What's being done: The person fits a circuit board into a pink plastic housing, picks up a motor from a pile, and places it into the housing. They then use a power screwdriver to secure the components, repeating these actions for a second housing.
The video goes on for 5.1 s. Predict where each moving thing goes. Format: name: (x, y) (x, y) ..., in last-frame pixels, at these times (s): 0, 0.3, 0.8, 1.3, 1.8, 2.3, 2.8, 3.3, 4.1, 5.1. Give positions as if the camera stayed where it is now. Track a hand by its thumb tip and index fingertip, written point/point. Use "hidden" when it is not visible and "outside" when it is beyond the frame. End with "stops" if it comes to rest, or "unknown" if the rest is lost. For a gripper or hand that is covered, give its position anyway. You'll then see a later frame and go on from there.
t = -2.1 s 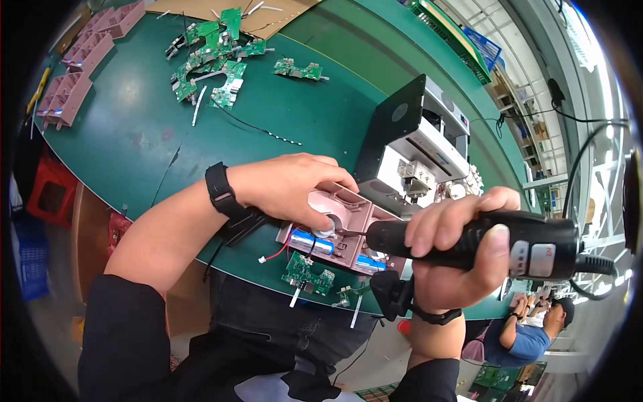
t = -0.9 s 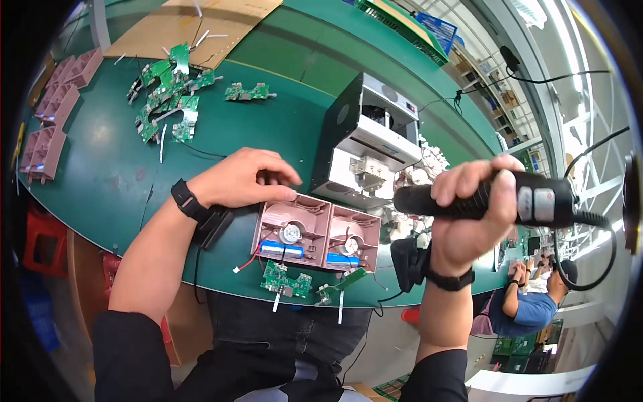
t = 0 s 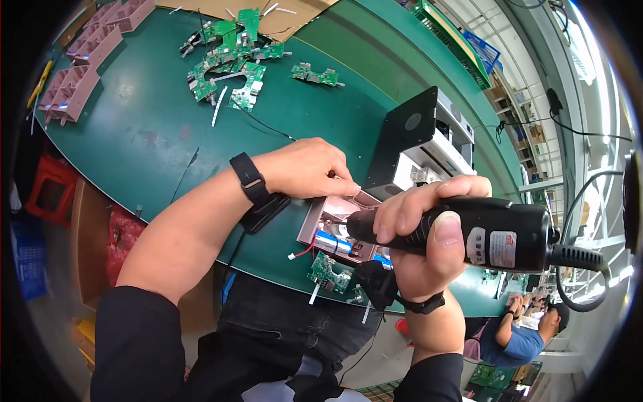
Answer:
black power screwdriver: (452, 231) (438, 217) (537, 243) (527, 215) (511, 269) (501, 262) (532, 252) (528, 248) (490, 254) (465, 274)
left hand: (351, 191)/(348, 190) (349, 192)/(346, 190) (342, 190)/(338, 186) (340, 189)/(338, 187) (340, 188)/(338, 185) (338, 187)/(337, 184) (339, 188)/(338, 185) (343, 186)/(340, 184) (345, 189)/(340, 187) (371, 294)/(386, 268)
right hand: (446, 221)/(446, 184) (431, 205)/(436, 176) (531, 216)/(526, 193) (532, 188)/(524, 179) (502, 259)/(502, 240) (483, 253)/(487, 236) (531, 228)/(525, 213) (547, 222)/(530, 207) (482, 245)/(477, 228) (474, 263)/(469, 261)

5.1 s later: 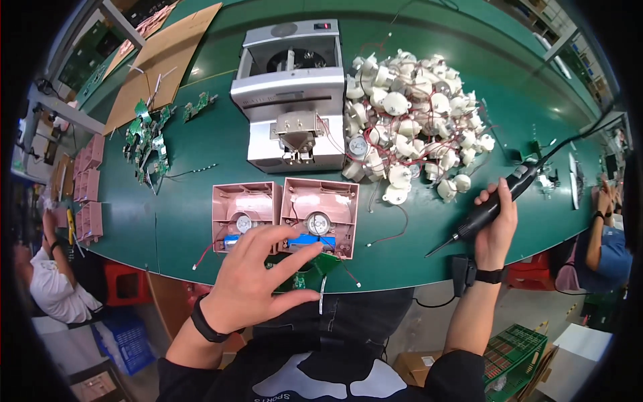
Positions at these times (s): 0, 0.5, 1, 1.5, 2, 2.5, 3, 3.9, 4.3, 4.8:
black power screwdriver: (494, 205) (487, 201) (491, 205) (490, 203) (489, 198) (489, 190) (487, 198) (472, 183) stops
pink plastic housing with motor: (244, 213) (244, 213) (238, 214) (127, 178) (203, 20) (247, 23) (199, 22) stops
pink plastic housing with motor: (320, 217) (320, 217) (309, 222) (187, 166) (239, 10) (279, 12) (244, 3) stops
pink plastic housing with battery: (81, 221) (81, 221) (81, 221) (81, 221) (81, 221) (81, 221) (81, 221) (89, 224) (111, 227) (238, 240)
pink plastic housing with battery: (93, 220) (93, 220) (93, 220) (93, 220) (93, 220) (93, 220) (97, 219) (102, 218) (131, 219) (302, 241)
left hand: (310, 282)/(310, 249) (286, 258)/(270, 240) (271, 231)/(256, 245) (157, 184)/(152, 197) (211, 23)/(204, 30) (253, 11)/(241, 14) (110, 112)/(105, 120) (93, 227)/(89, 225) (120, 229)/(114, 225) (263, 258)/(255, 246)
right hand: (506, 181)/(499, 181) (498, 184)/(493, 180) (496, 180)/(491, 181) (496, 180)/(492, 181) (492, 190)/(489, 187) (492, 186)/(489, 186) (494, 179)/(496, 171) (469, 252)/(480, 246) (378, 269)/(388, 255) (351, 274)/(362, 245)

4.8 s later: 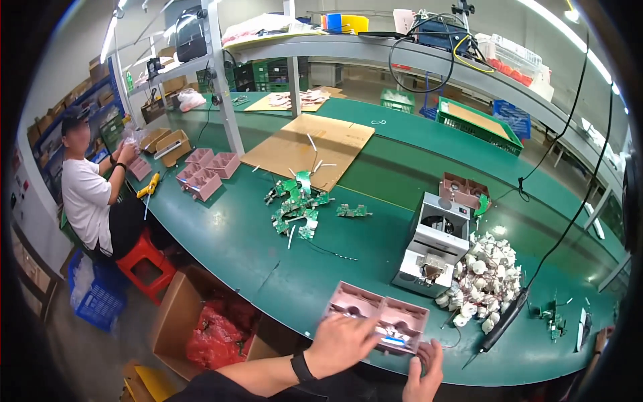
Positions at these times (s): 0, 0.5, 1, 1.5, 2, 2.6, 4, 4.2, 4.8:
pink plastic housing with battery: (354, 310) (375, 318) (375, 318) (375, 318) (375, 318) (375, 318) (374, 318) (369, 322) (355, 317)
pink plastic housing with battery: (401, 326) (424, 330) stops
green circuit board: hidden (303, 215) (301, 206) (307, 175) (371, 311) (388, 394) (366, 378) (371, 370) (340, 363)
left hand: (372, 327)/(372, 316) (297, 224)/(292, 206) (282, 200)/(290, 204) (296, 172)/(305, 168) (362, 312)/(371, 300) outside/(374, 401) (349, 346)/(374, 330) (343, 351)/(365, 334) (333, 341)/(351, 329)
right hand: (417, 359)/(430, 342) (445, 366)/(450, 361) (444, 369)/(449, 363) (454, 363)/(454, 357) (402, 365)/(429, 345) (401, 389)/(399, 372) (372, 370)/(363, 354) (368, 377)/(375, 359) (346, 368)/(350, 354)

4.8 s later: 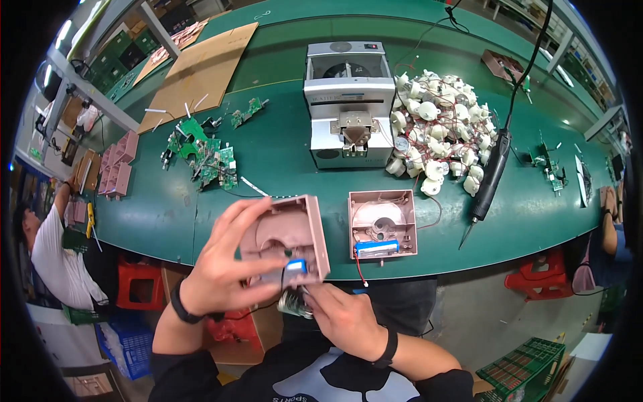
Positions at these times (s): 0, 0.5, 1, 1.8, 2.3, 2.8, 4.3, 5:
pink plastic housing with battery: (283, 241) (313, 216) (303, 214) stops
pink plastic housing with battery: (382, 224) (382, 224) (382, 224) (382, 224) (382, 224) (382, 224) (400, 250) (387, 277)
green circuit board: (296, 304) (317, 270) stops
green circuit board: hidden hidden (218, 155) (239, 72) (382, 350) (444, 371) (378, 364) (384, 348)
left hand: (272, 283)/(281, 262) (302, 250)/(312, 226) (223, 180)/(231, 153) (245, 98)/(238, 71) (382, 358)/(394, 334) (398, 361)/(435, 292) (372, 296)/(408, 251) (357, 323)/(386, 295)
right hand: (313, 303)/(306, 286) (326, 338)/(322, 321) (350, 330)/(353, 314) (373, 324)/(378, 303) (359, 334)/(384, 294) (399, 363)/(437, 332) (374, 333)/(397, 319) (405, 286)/(421, 267)

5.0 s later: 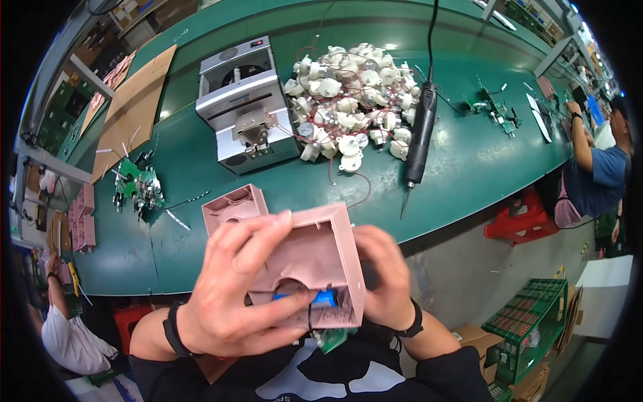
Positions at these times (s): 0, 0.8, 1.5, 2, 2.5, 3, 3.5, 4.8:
pink plastic housing with battery: (303, 269) (286, 201) stops
green circuit board: (334, 338) (301, 252) (289, 249) stops
white motor with wires: hidden hidden hidden (347, 161) (363, 159) (393, 137) (372, 257) (399, 188)
left hand: (292, 318)/(303, 288) (285, 236)/(290, 215) (247, 268)/(240, 224) (358, 338)/(370, 318) (370, 309)/(385, 300) (352, 261)/(385, 257) (361, 235)/(383, 235) (386, 162)/(395, 162)
right hand: (343, 271)/(351, 249) (325, 256)/(323, 244) (352, 166)/(353, 132) (370, 103)/(370, 94) (359, 163)/(363, 144) (404, 142)/(404, 118) (385, 251)/(384, 229) (398, 153)/(394, 153)

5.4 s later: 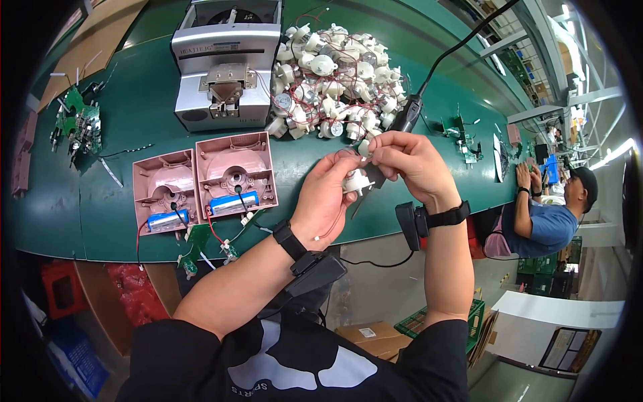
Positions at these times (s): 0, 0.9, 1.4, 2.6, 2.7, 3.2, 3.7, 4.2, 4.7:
white motor with wires: (356, 181) (299, 261) (283, 264) hidden hidden hidden hidden (185, 263) (199, 264)
white motor with wires: (367, 149) (332, 257) (314, 259) (289, 213) (272, 199) (224, 184) (228, 180) stops
left hand: (351, 154)/(355, 155) (319, 263)/(326, 242) (301, 257)/(313, 243) (254, 264)/(251, 237) (252, 258)/(250, 233) (241, 251)/(243, 238) (237, 250)/(240, 234) (184, 268)/(194, 231) (189, 273)/(209, 235)
right hand: (377, 154)/(369, 149) (333, 266)/(335, 243) (330, 260)/(332, 256) (313, 229)/(321, 210) (302, 211)/(303, 186) (260, 193)/(246, 175) (270, 205)/(241, 188) (326, 169)/(307, 143) (223, 278)/(226, 270)

